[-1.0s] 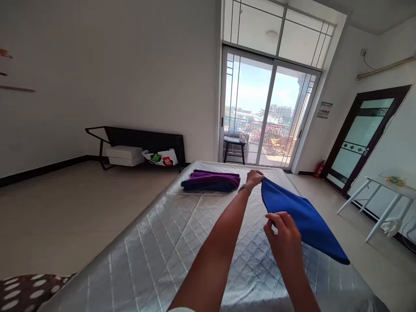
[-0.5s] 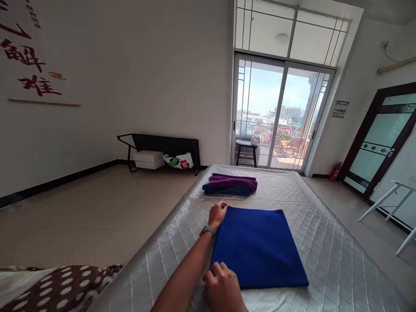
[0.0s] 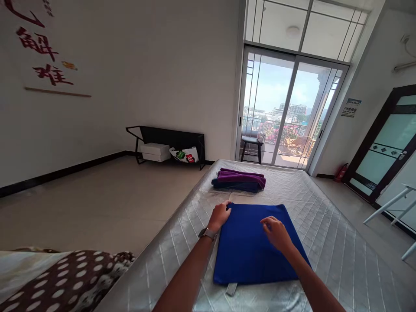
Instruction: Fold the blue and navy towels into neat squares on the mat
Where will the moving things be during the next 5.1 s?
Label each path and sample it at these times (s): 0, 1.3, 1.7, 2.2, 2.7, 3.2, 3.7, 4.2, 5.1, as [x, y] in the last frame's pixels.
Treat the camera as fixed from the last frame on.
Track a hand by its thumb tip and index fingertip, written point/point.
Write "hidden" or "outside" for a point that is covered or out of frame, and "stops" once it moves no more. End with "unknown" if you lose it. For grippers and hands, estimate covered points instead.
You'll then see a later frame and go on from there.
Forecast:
left hand: [229, 208]/[232, 202] [230, 206]/[233, 203] [229, 206]/[233, 203] [274, 221]/[274, 214] [258, 211]/[254, 203] [237, 209]/[230, 201] [238, 209]/[231, 201] [242, 209]/[236, 201] [241, 233]/[233, 220]
right hand: [264, 222]/[257, 222] [281, 208]/[280, 203] [278, 212]/[281, 205] [278, 213]/[280, 205] [278, 212]/[280, 205] [278, 211]/[280, 204] [282, 220]/[283, 211] stops

